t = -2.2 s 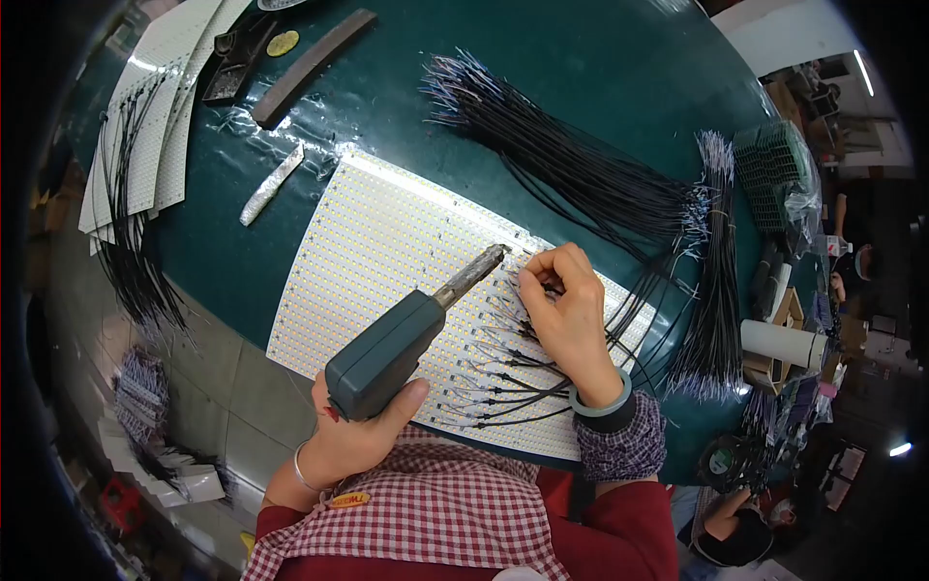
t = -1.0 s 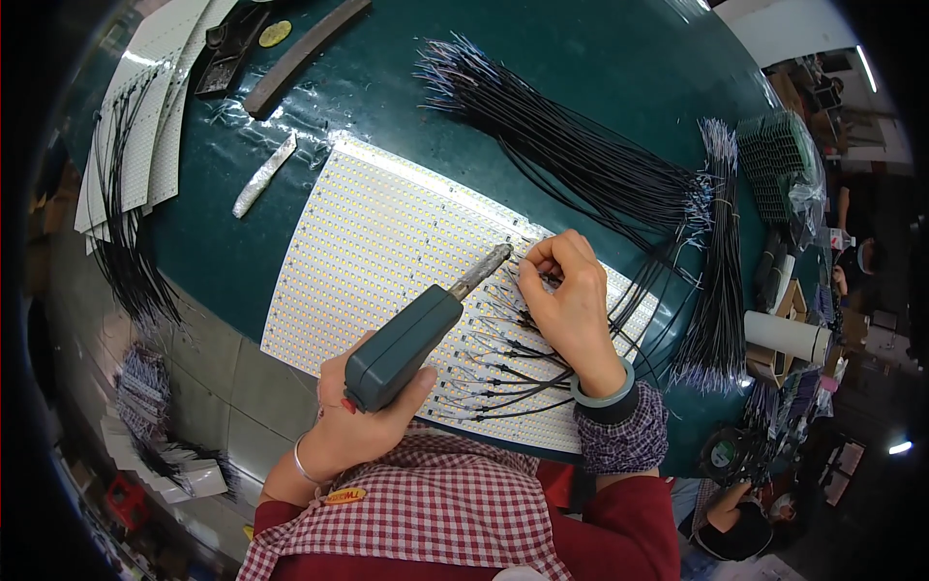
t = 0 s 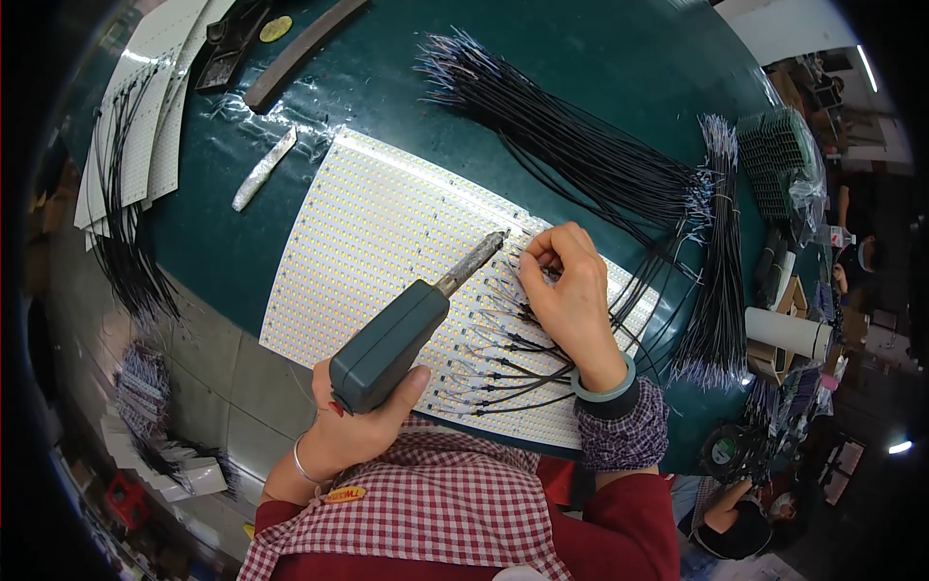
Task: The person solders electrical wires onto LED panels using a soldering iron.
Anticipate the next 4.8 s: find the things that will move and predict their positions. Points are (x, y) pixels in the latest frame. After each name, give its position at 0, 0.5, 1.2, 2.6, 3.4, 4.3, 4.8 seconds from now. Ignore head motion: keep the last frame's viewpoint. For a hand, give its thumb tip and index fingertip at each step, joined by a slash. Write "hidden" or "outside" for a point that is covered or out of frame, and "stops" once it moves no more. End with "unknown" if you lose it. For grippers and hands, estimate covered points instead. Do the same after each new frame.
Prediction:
black lead wire: (552, 272) (557, 270) (542, 256) (543, 255) (548, 267) (555, 267) (556, 267)

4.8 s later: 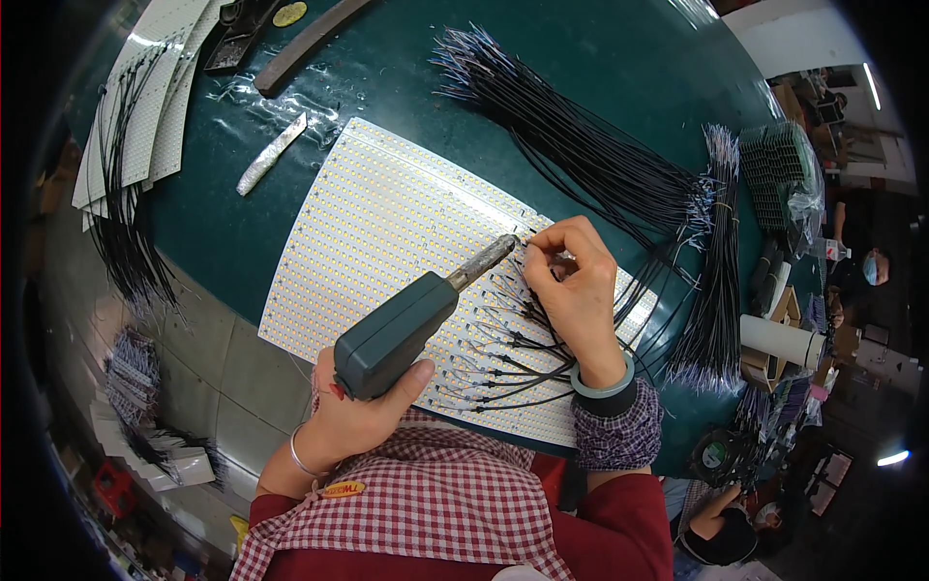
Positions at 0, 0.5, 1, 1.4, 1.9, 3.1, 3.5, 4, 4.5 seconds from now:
dark green soldering gun: (411, 320) (404, 315) (415, 314) (420, 319) (285, 317) (302, 243) (291, 259) (394, 276) (421, 292)
black lead wire: (560, 266) (553, 265) (543, 262) (541, 265) (540, 262) hidden hidden hidden hidden
black lead wire: hidden hidden hidden hidden hidden hidden (595, 162) (573, 249) (559, 250)
left hand: (428, 367)/(417, 342) (423, 363)/(412, 345) (430, 358)/(420, 342) (434, 361)/(423, 344) (337, 380)/(320, 327) (347, 296)/(317, 251) (335, 303)/(309, 267) (419, 335)/(402, 286) (437, 337)/(427, 317)
right hand: (534, 250)/(539, 248) (531, 251)/(539, 245) (526, 249)/(539, 243) (525, 251)/(537, 246) (525, 248)/(538, 242) (459, 85)/(463, 79) (502, 98)/(512, 94) (552, 237)/(562, 234) (540, 241)/(553, 237)

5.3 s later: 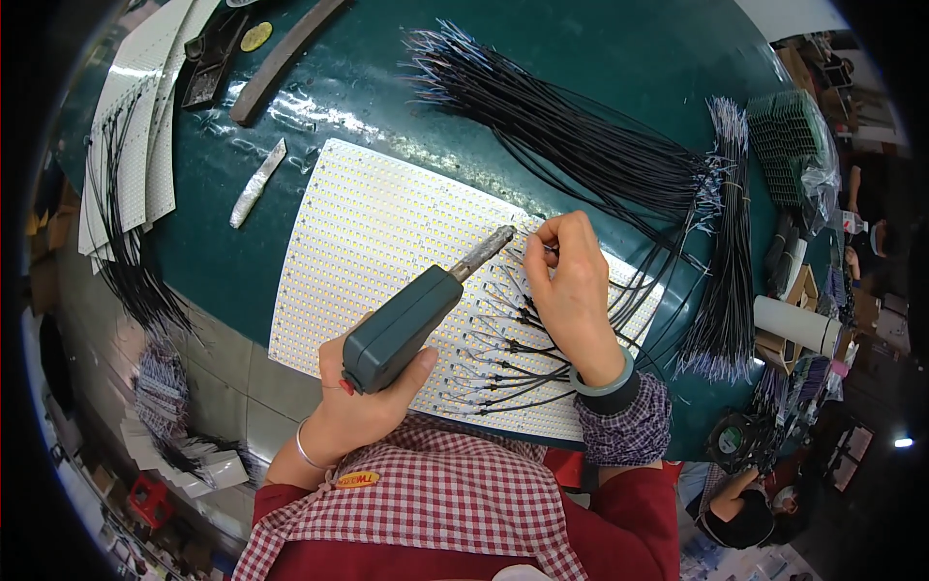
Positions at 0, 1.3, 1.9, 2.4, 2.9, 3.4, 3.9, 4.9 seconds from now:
dark green soldering gun: (415, 314) (401, 308) (397, 306) (402, 309) (410, 310) (401, 314) (367, 304) (310, 302)
black lead wire: (552, 251) (556, 243) (565, 249) (548, 249) (541, 252) (539, 252) (538, 252) (574, 274)
left hand: (431, 354)/(420, 337) (426, 352)/(414, 330) (423, 351)/(409, 330) (427, 354)/(413, 333) (429, 352)/(417, 332) (421, 356)/(410, 335) (397, 346)/(382, 317) (350, 343)/(332, 310)
right hand: (533, 243)/(547, 238) (534, 234)/(544, 231) (541, 233)/(547, 234) (531, 235)/(539, 232) (528, 240)/(538, 237) (528, 241)/(538, 238) (528, 243)/(539, 238) (508, 133)/(516, 131)

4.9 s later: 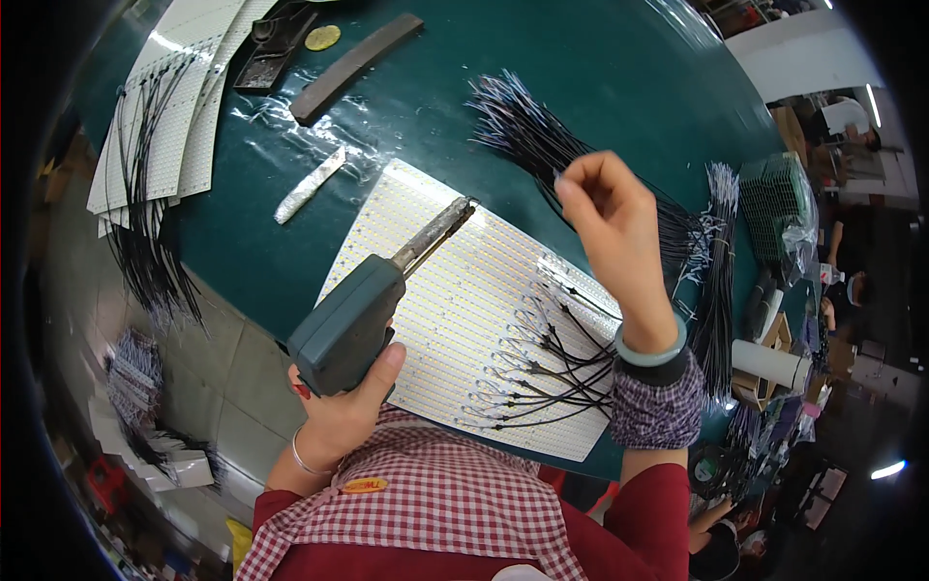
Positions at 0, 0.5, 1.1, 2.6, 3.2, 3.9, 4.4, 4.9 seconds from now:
dark green soldering gun: (360, 308) (431, 310) (456, 306) stops
black lead wire: (598, 198) (585, 272) stops
left hand: (397, 351)/(380, 318) (453, 358)/(439, 324) (472, 354)/(460, 326) (477, 352)/(466, 337) stops
right hand: (560, 185)/(566, 185) (553, 266)/(562, 262) (558, 268)/(564, 264) stops

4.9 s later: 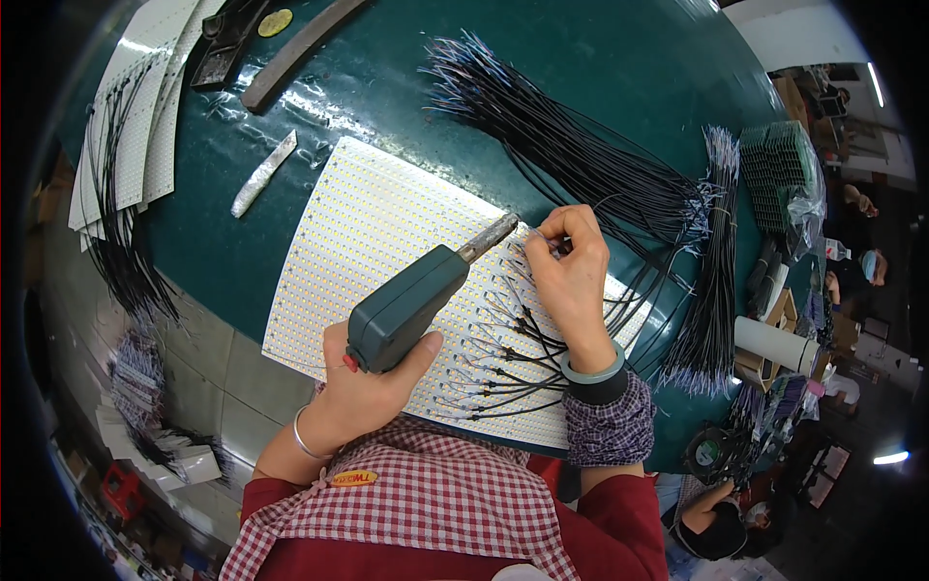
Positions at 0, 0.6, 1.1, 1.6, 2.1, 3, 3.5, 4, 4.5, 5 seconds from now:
dark green soldering gun: (421, 295) (411, 292) (401, 290) (423, 292) (429, 295) (259, 345) (222, 386) (195, 413) (216, 453) (104, 442)
white LED panel: (453, 302) (453, 302) (453, 302) (453, 302) (453, 302) (453, 302) (432, 294) (789, 450) (664, 415) (436, 395)
black lead wire: (563, 245) (570, 247) (582, 253) (558, 251) (555, 250) (563, 264) hidden hidden hidden hidden
left hand: (439, 341)/(428, 326) (434, 340)/(421, 322) (426, 335)/(413, 315) (438, 335)/(426, 320) (442, 340)/(433, 323) (304, 371)/(281, 345) (264, 400)/(237, 378) (240, 423)/(215, 403) (314, 494)/(243, 440) (180, 449)/(137, 445)
right hand: (538, 235)/(546, 237) (537, 236)/(546, 237) (545, 231)/(541, 217) (533, 236)/(538, 232) (533, 236)/(538, 233) (615, 200)/(554, 176) (458, 234)/(478, 165) (872, 439)/(872, 442) (806, 476)/(806, 486) (550, 439)/(397, 318)

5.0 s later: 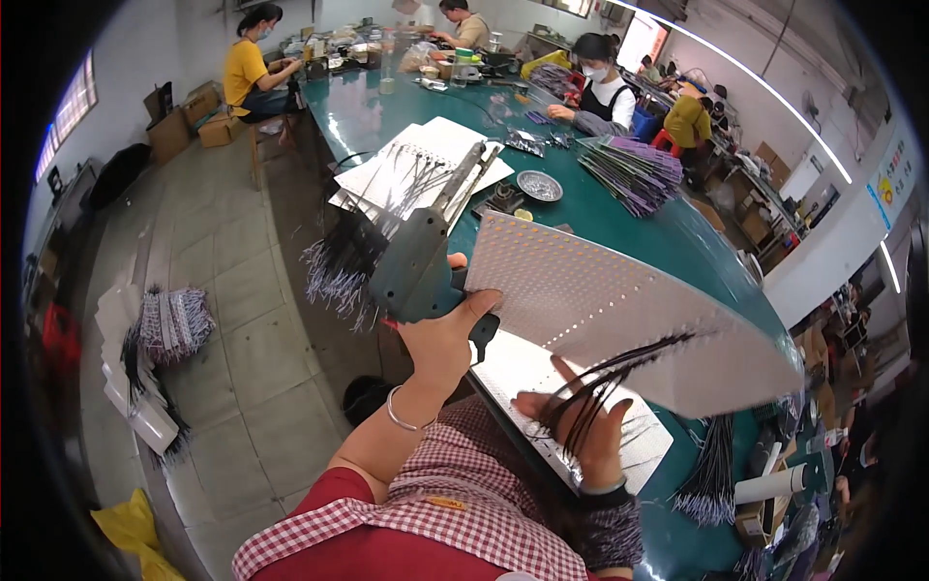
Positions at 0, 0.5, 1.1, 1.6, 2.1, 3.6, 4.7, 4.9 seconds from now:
dark green soldering gun: (421, 251) (469, 235) (500, 291) (523, 313) (530, 326) (538, 349) (548, 355) (552, 359)
white LED panel: (624, 312) (589, 355) (573, 387) (568, 375) stops
black lead wire: hidden hidden hidden (609, 374) (625, 405) (628, 413) (618, 381) (618, 381)
left hand: (492, 296)/(469, 272) (500, 286)/(495, 257) (516, 329)/(507, 308) (538, 346)/(532, 326) (543, 356)/(535, 338) (547, 381)/(538, 358) (554, 379)/(547, 370) (555, 381)/(550, 373)
right hand: (637, 391)/(563, 359) (682, 536)/(694, 512) (640, 373)/(642, 366) (603, 365)/(607, 364) (616, 363)/(617, 363) (609, 366)/(612, 364) stops

